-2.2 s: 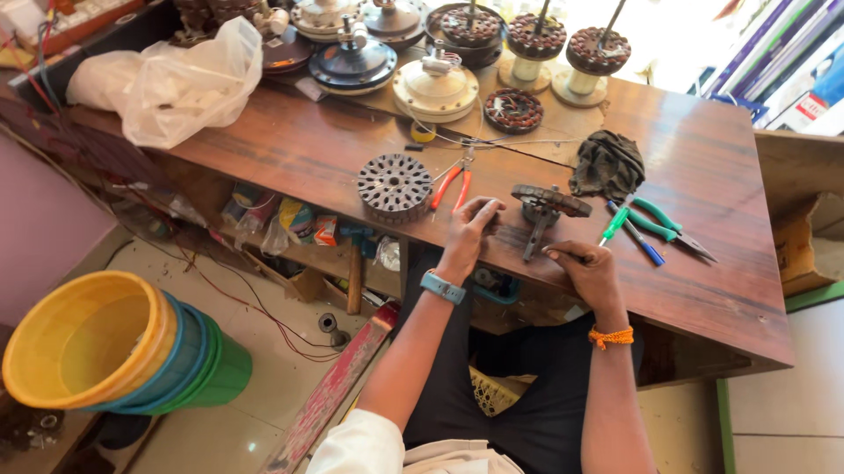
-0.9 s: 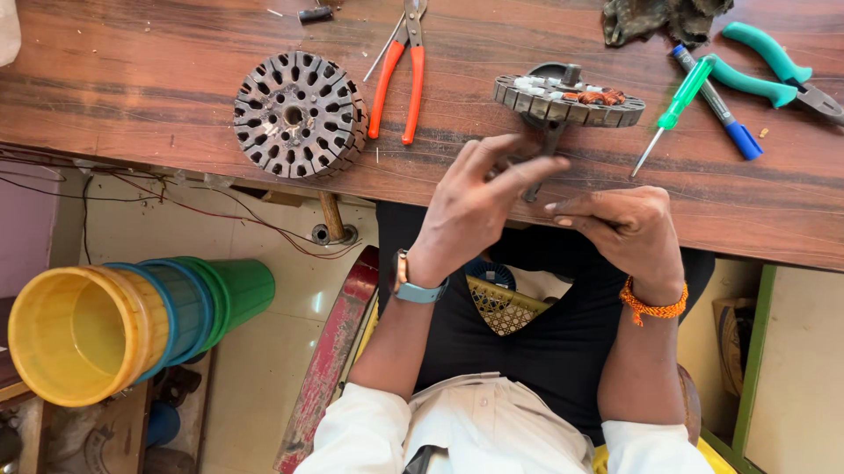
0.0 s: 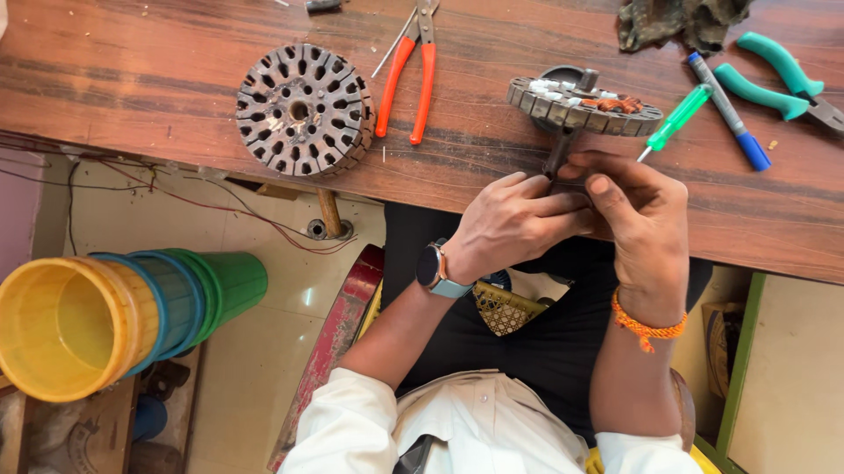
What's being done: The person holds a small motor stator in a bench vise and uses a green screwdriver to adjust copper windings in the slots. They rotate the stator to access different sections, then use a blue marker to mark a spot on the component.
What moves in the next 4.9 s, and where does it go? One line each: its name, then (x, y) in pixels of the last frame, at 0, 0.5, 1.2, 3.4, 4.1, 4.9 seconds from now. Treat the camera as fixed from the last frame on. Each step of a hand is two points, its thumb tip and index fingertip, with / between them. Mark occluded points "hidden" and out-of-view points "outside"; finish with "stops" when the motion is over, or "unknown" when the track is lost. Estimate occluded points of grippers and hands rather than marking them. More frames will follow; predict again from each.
green screwdriver: (670, 126) (669, 129) (644, 154) stops
left hand: (575, 229)/(585, 216) (557, 182)/(598, 154) (552, 144)/(557, 139) (571, 149)/(591, 131) (575, 135)/(579, 119) (561, 111)/(627, 93)
right hand: (598, 181)/(586, 166) (591, 171)/(595, 173) (605, 80)/(610, 75) (628, 184)/(624, 173) (628, 97)/(631, 89) (729, 84)/(737, 82)

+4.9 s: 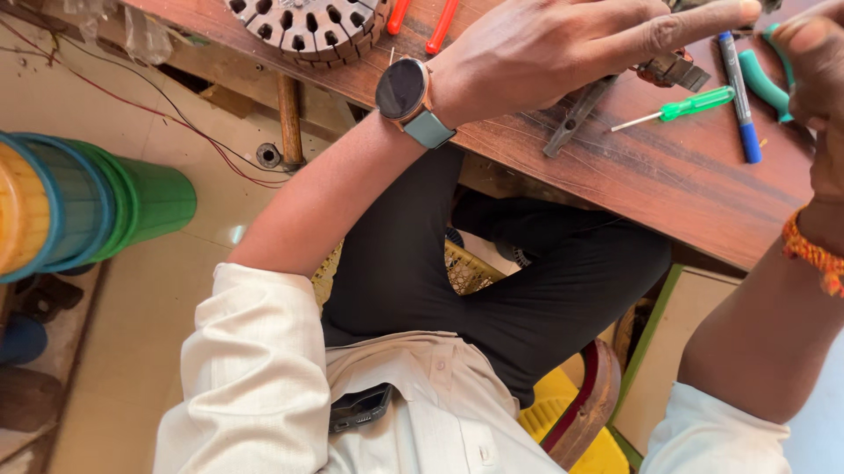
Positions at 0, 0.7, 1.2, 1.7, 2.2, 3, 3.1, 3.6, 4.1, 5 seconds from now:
thin copper wire: hidden (653, 114) (652, 84) (652, 52) (651, 16) (769, 15) (792, 23) (650, 117) (652, 76) (656, 7)
left hand: (610, 35)/(719, 5) (620, 40)/outside (638, 48)/outside (577, 121)/(621, 105) (599, 73)/(602, 66) (644, 61)/(741, 9) (645, 53)/(740, 26) (647, 89)/(745, 24) (599, 108)/(628, 105) (595, 71)/(599, 59)
right hand: (765, 53)/(769, 54) (657, 113)/(668, 111) (647, 120)/(652, 117) (617, 161)/(619, 151) (665, 13)/(666, 13) (793, 1)/outside (827, 19)/(823, 22) (663, 111)/(667, 105) (584, 152)/(585, 145) outside

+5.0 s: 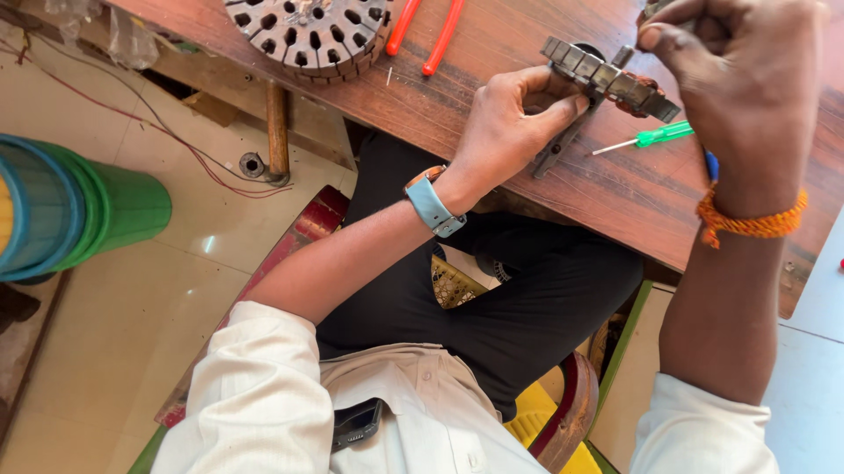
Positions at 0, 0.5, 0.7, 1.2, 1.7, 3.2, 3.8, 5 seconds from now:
thin copper wire: (636, 46) (645, 44) (648, 42) (691, 48) (695, 121) hidden (668, 49) hidden
left hand: (580, 100)/(583, 89) (594, 115)/(596, 109) (594, 117)/(595, 107) (619, 115)/(697, 72) (598, 78)/(708, 23) (581, 133)/(572, 122) (590, 108)/(606, 77) (555, 153)/(565, 142)
right hand: (663, 41)/(654, 33) (668, 29)/(664, 25) (678, 31)/(667, 24) (712, 32)/(704, 25) (712, 121)/(719, 114) (639, 90)/(657, 96) (695, 35)/(696, 28) (607, 177)/(607, 163)

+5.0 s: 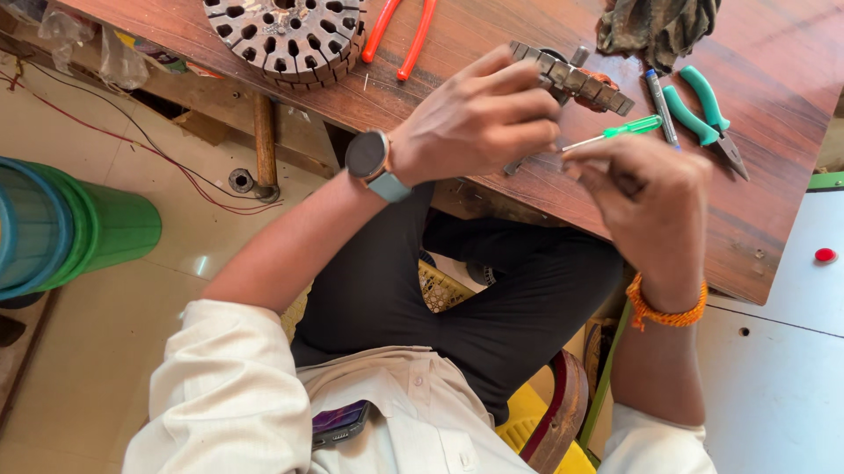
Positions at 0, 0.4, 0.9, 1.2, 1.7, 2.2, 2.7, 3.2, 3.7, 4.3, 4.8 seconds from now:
thin copper wire: hidden (580, 58) (603, 46) (643, 50) (613, 104) (606, 80) (599, 58) (592, 38) (675, 26) hidden hidden
left hand: (527, 145)/(536, 134) (552, 106)/(541, 114) (549, 100)/(544, 95) (566, 99)/(639, 58) (554, 93)/(643, 18) (540, 88)/(611, 81) (537, 129)/(533, 120) (550, 98)/(547, 96) (556, 75)/(641, 21) (552, 96)/(605, 61) (532, 150)/(545, 133)
right hand: (577, 164)/(575, 150) (600, 46)/(592, 40) (627, 35)/(619, 29) (674, 36)/(674, 39) (631, 108)/(630, 102) (547, 170)/(553, 164) (598, 109)/(610, 122) (608, 14)/(609, 13) (702, 20)/(699, 24) (544, 160)/(546, 154) (568, 176)/(568, 171)

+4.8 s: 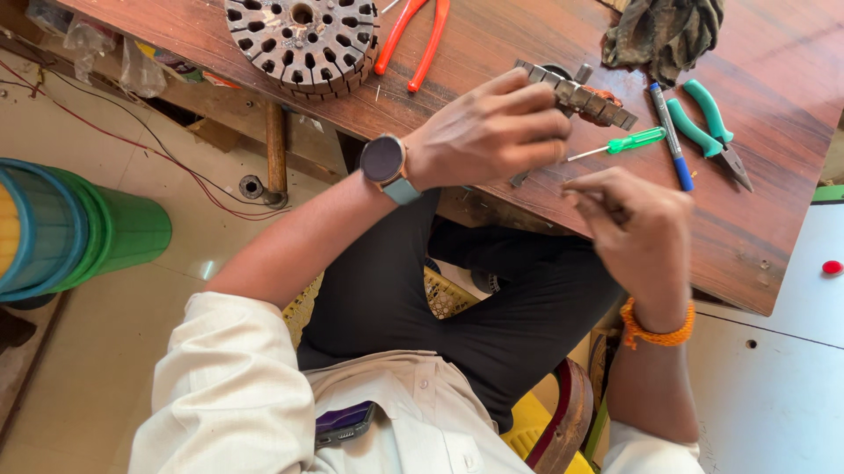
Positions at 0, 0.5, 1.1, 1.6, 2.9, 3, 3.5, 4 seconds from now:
thin copper wire: hidden (594, 62) (679, 71) (578, 153) (619, 61) (622, 68) (651, 121) hidden
left hand: (540, 161)/(552, 145) (550, 118)/(552, 111) (568, 95)/(655, 58) (563, 104)/(624, 81) (554, 114)/(550, 103) (563, 118)/(562, 92) (550, 95)/(641, 45) (546, 146)/(571, 142)
right hand: (575, 187)/(575, 182) (611, 47)/(610, 43) (697, 65)/(688, 63) (591, 156)/(587, 148) (632, 48)/(637, 50) (641, 58)/(644, 59) (663, 124)/(663, 127) (559, 175)/(562, 171)

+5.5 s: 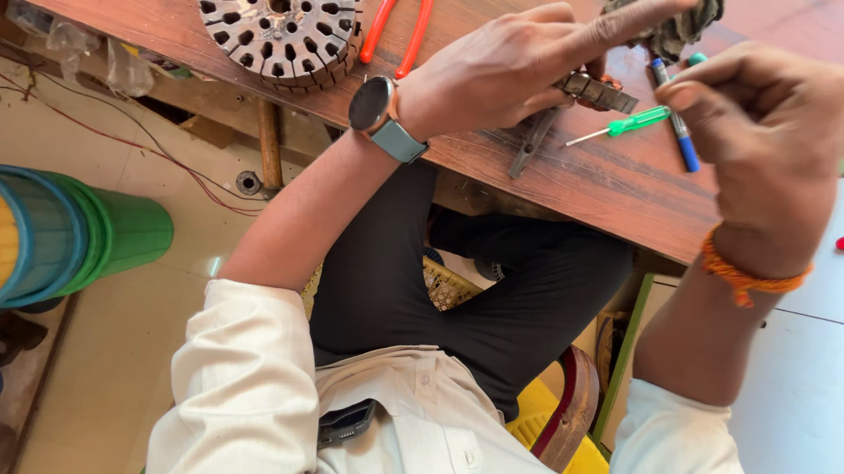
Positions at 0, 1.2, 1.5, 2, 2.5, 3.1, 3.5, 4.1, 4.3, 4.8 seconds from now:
thin copper wire: (657, 87) (592, 44) (616, 42) (667, 90) (563, 154) hidden hidden (621, 45) (648, 45) (581, 127)
left hand: (569, 87)/(660, 4) (544, 107)/(547, 103) (551, 101)/(547, 92) (552, 82)/(641, 28) (568, 98)/(609, 49) (545, 127)/(590, 128) (547, 131)/(547, 119) (553, 96)/(542, 91) (560, 107)/(640, 64) (553, 92)/(609, 71)
right hand: (675, 86)/(676, 89) (607, 34)/(610, 31) (632, 27)/(630, 22) (690, 83)/(688, 90) (577, 155)/(572, 150) (556, 194)/(541, 180) (604, 103)/(614, 112) (641, 27)/(638, 25) (677, 29)/(666, 26) (593, 135)/(590, 133)

